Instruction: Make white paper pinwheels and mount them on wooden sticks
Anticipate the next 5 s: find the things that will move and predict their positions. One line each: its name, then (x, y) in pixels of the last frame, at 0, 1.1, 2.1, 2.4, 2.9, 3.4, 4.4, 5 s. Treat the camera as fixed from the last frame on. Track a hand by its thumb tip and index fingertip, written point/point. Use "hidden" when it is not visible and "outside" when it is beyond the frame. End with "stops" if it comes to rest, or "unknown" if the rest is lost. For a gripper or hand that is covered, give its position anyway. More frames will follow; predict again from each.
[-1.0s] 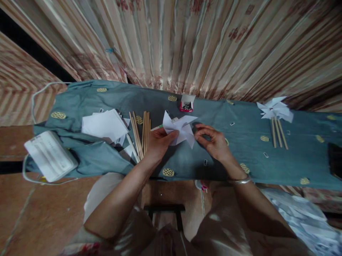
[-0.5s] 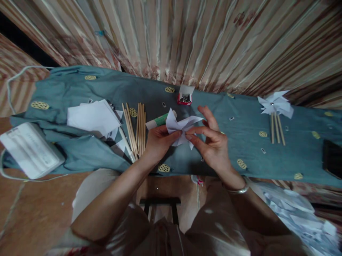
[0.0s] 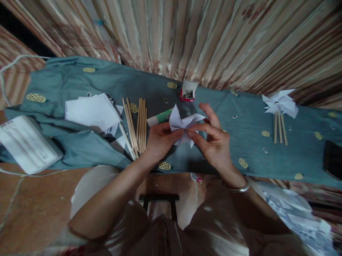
right hand: (189, 132)/(188, 133) (187, 133)/(189, 133) (187, 133)/(196, 112) (187, 132)/(196, 112) (186, 131)/(195, 112) (185, 132)/(193, 115) (185, 133)/(192, 118) (186, 132)/(193, 120)

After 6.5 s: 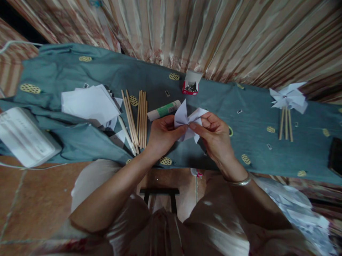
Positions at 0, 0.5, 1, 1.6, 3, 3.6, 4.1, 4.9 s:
white paper pinwheel: (189, 122) (189, 122) (188, 122) (187, 122) (193, 116) (198, 115) (198, 115) (203, 115)
metal thumbtack: (189, 124) (189, 123) (189, 123) (188, 123) (195, 116) (200, 115) (200, 115) (205, 115)
left hand: (193, 127)/(187, 125) (192, 127)/(188, 123) (192, 123)/(187, 124) (191, 122)/(187, 124) (165, 98)/(167, 105) (137, 105)/(138, 102) (136, 105)/(137, 100) unknown
right hand: (189, 125)/(194, 120) (189, 125)/(193, 119) (188, 124)/(194, 120) (188, 125)/(191, 120) (196, 118)/(201, 117) (201, 116)/(207, 116) (202, 116)/(208, 116) (206, 116)/(210, 113)

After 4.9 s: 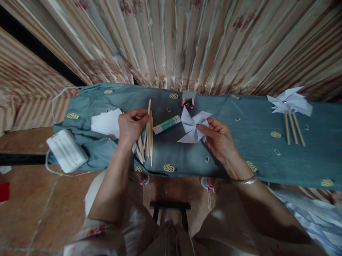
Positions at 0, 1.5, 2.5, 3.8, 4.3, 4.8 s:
white paper pinwheel: (195, 126) (187, 171) (186, 168) (184, 163) (184, 163) hidden
wooden stick: hidden (185, 180) (185, 181) (181, 195) (183, 200) (185, 199)
right hand: (197, 127)/(202, 124) (192, 172)/(190, 168) (193, 167)/(191, 165) (185, 163)/(188, 161) (183, 163)/(185, 159) unknown

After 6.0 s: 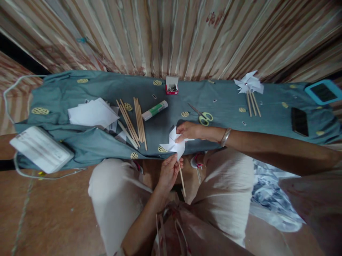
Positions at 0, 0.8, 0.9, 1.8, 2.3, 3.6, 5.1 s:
white paper pinwheel: (176, 143) (178, 125) (178, 117) (173, 95) (175, 91) (183, 94) (191, 99)
wooden stick: (180, 170) (185, 155) (185, 147) (177, 121) (177, 115) (181, 116) (178, 126)
metal thumbtack: hidden (178, 123) (178, 116) (173, 93) (175, 90) (182, 93) (191, 98)
left hand: (181, 153)/(180, 157) (184, 136)/(181, 142) (183, 129)/(181, 134) (177, 109)/(175, 114) (178, 114)/(176, 114) (184, 115)/(180, 115) (186, 118)/(183, 119)
right hand: (175, 144)/(177, 139) (191, 101)/(186, 112) (194, 101)/(187, 110) (172, 128)/(172, 132) (174, 124)/(172, 127) (195, 98)/(192, 104) (192, 99)/(190, 101)

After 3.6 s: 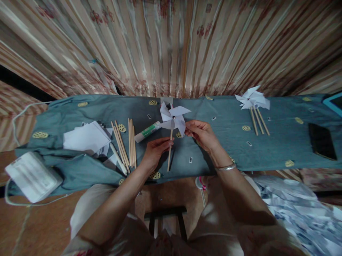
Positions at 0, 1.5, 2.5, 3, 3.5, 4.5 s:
white paper pinwheel: (174, 118) (183, 124) (185, 127) (182, 129) (175, 133) (170, 137)
wooden stick: (170, 144) (167, 156) (164, 155) (165, 154) (166, 139) (166, 139)
metal thumbtack: (174, 117) (183, 123) (185, 126) (182, 127) (175, 132) (171, 137)
left hand: (175, 141)/(173, 139) (178, 145)/(176, 143) (175, 143)/(176, 144) (174, 142)/(174, 146) unknown
right hand: (186, 125)/(185, 128) (183, 125)/(183, 125) (184, 127)/(185, 128) (182, 130)/(183, 130) (176, 134)/(176, 131) (170, 139)/(175, 136)

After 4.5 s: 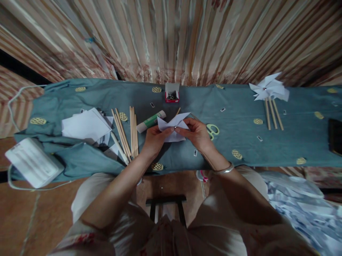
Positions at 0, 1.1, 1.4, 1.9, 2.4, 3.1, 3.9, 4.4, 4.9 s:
white paper pinwheel: (174, 128) (173, 130) (172, 126) (172, 126) (175, 130) (177, 133) (178, 132) (176, 130) (164, 121)
metal thumbtack: (175, 127) (176, 128) (189, 122) (193, 126) (181, 135) (180, 133) (181, 133) (180, 131) (194, 131)
left hand: (175, 128)/(173, 128) (177, 129)/(174, 129) (173, 126)/(171, 127) (172, 126)/(170, 126) (178, 131)/(175, 131) (181, 133)/(179, 134) (181, 134)/(179, 134) (178, 131)/(176, 132) (166, 123)/(163, 122)
right hand: (175, 130)/(180, 127) (178, 130)/(176, 130) (188, 126)/(187, 126) (195, 130)/(189, 125) (183, 137)/(181, 137) (183, 134)/(183, 136) (184, 132)/(183, 135) (185, 131)/(184, 132) (198, 131)/(193, 131)

